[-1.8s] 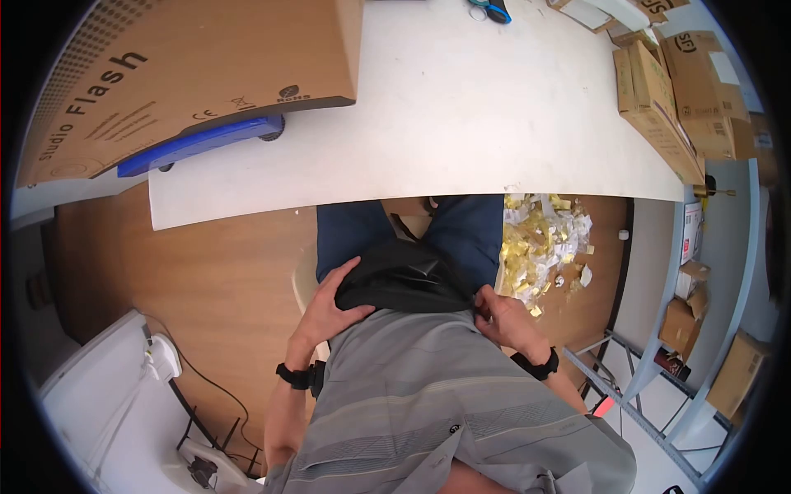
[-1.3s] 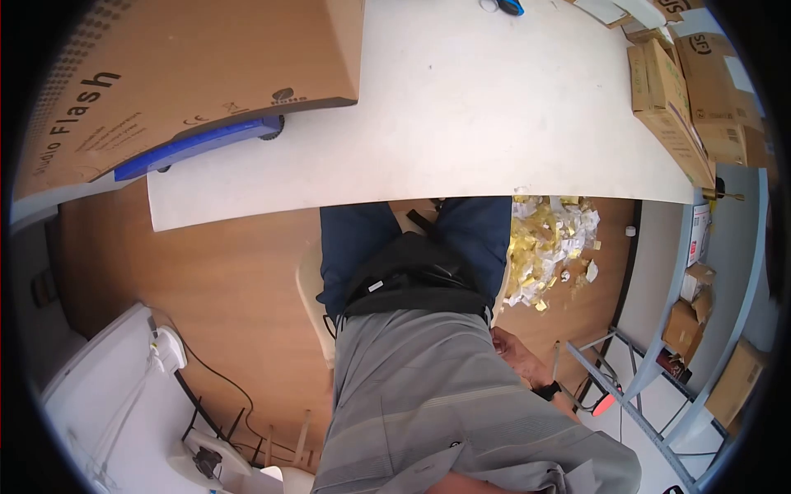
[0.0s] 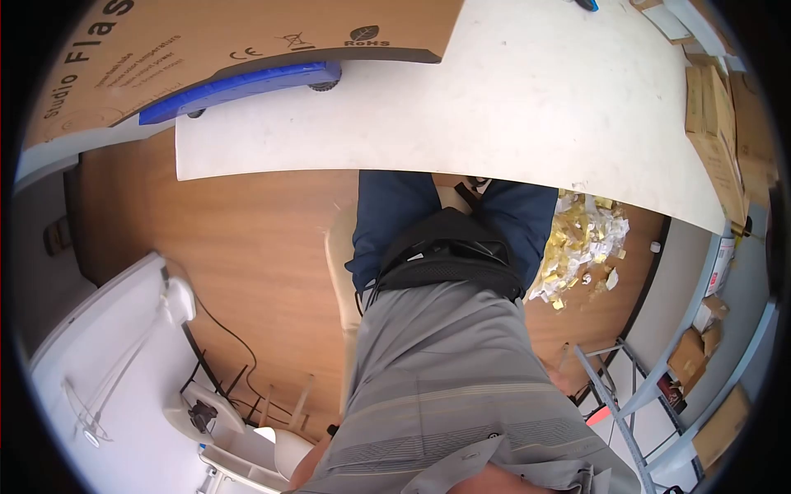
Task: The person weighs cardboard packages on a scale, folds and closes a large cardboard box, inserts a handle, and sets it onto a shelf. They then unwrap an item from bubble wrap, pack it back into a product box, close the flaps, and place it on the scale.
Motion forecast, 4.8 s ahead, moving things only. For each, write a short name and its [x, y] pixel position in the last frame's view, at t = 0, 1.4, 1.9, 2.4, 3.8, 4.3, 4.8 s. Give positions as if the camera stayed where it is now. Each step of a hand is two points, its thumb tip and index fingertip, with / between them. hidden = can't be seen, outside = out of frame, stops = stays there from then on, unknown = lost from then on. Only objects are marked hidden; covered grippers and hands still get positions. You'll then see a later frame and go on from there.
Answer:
left hand: [330, 364]/[333, 365] [346, 346]/[350, 361] [329, 361]/[317, 370] [337, 369]/[336, 379] [297, 315]/[297, 312] [298, 328]/[296, 324] [242, 304]/[240, 278]

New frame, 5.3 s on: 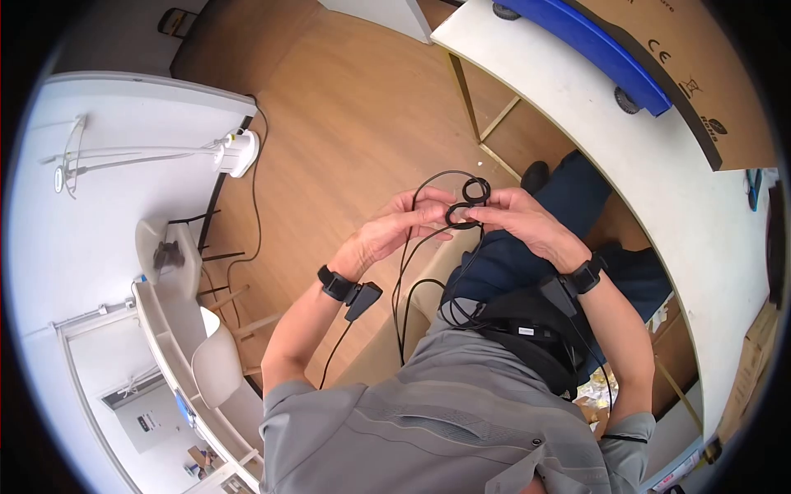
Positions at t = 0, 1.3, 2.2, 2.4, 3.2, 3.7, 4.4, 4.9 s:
left hand: [433, 199]/[454, 200] [444, 221]/[456, 189] [393, 237]/[397, 260] [383, 277]/[384, 291] [396, 324]/[390, 331] [407, 324]/[409, 313] [398, 294]/[397, 297] [387, 278]/[389, 280]
right hand: [468, 210]/[466, 215] [466, 199]/[465, 215] [487, 218]/[478, 239] [494, 230]/[492, 248] [506, 208]/[504, 229] [534, 178]/[519, 192] [559, 174]/[545, 180] [592, 190]/[574, 197]

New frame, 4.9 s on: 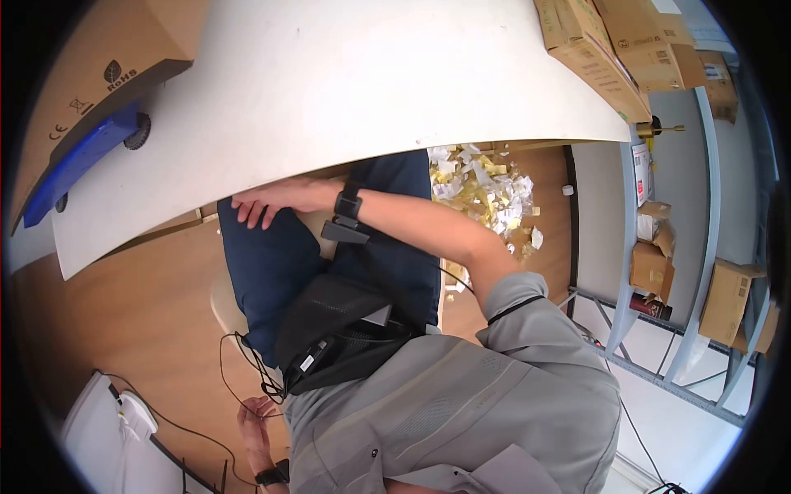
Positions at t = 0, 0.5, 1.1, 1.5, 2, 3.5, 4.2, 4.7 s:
left hand: [252, 402]/[256, 401] [181, 388]/[181, 380] [399, 201]/[406, 228] [367, 192]/[374, 216] [425, 262]/[436, 286] [445, 292]/[431, 298] unknown

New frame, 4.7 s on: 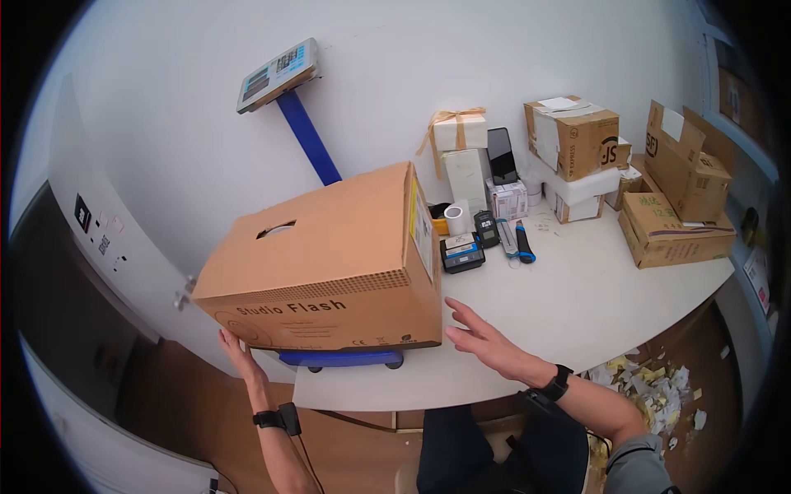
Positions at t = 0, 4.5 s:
large Studio Flash cardboard box: [328, 266] [346, 261]
left hand: [222, 334]/[218, 330] [222, 261]/[234, 253]
right hand: [450, 328]/[450, 302] [429, 240]/[425, 258]

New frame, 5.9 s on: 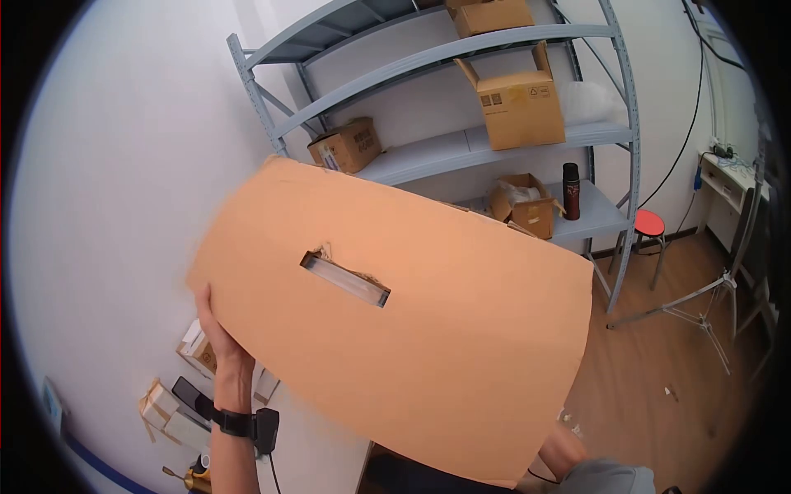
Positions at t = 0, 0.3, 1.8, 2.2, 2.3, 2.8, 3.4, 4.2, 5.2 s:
large Studio Flash cardboard box: [395, 315] [420, 236] hidden hidden [392, 143] stops
left hand: [203, 283]/[232, 272] [288, 223]/[317, 217] unknown
right hand: [497, 370]/[458, 355] [522, 312]/[488, 292] unknown

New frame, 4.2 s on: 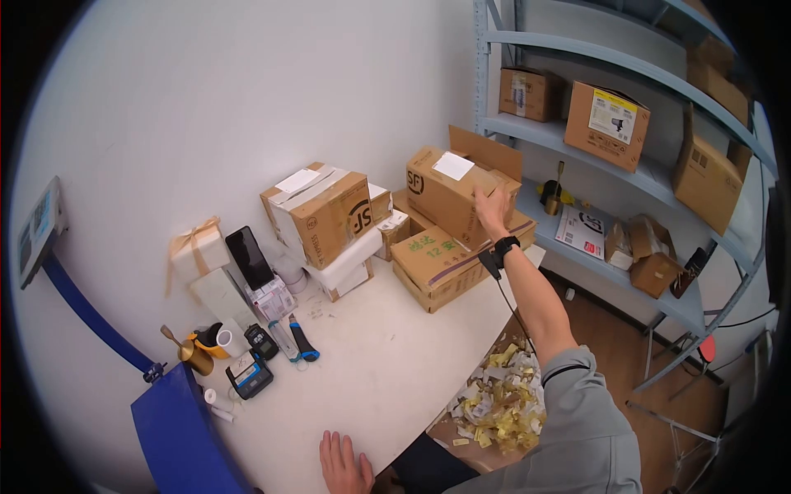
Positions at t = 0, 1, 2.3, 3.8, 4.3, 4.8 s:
open SF cardboard box with raised flaps: [462, 191] [457, 187] [441, 181] stops
right hand: [475, 186]/[485, 180] [460, 205]/[474, 180] [462, 267]/[490, 261] unknown

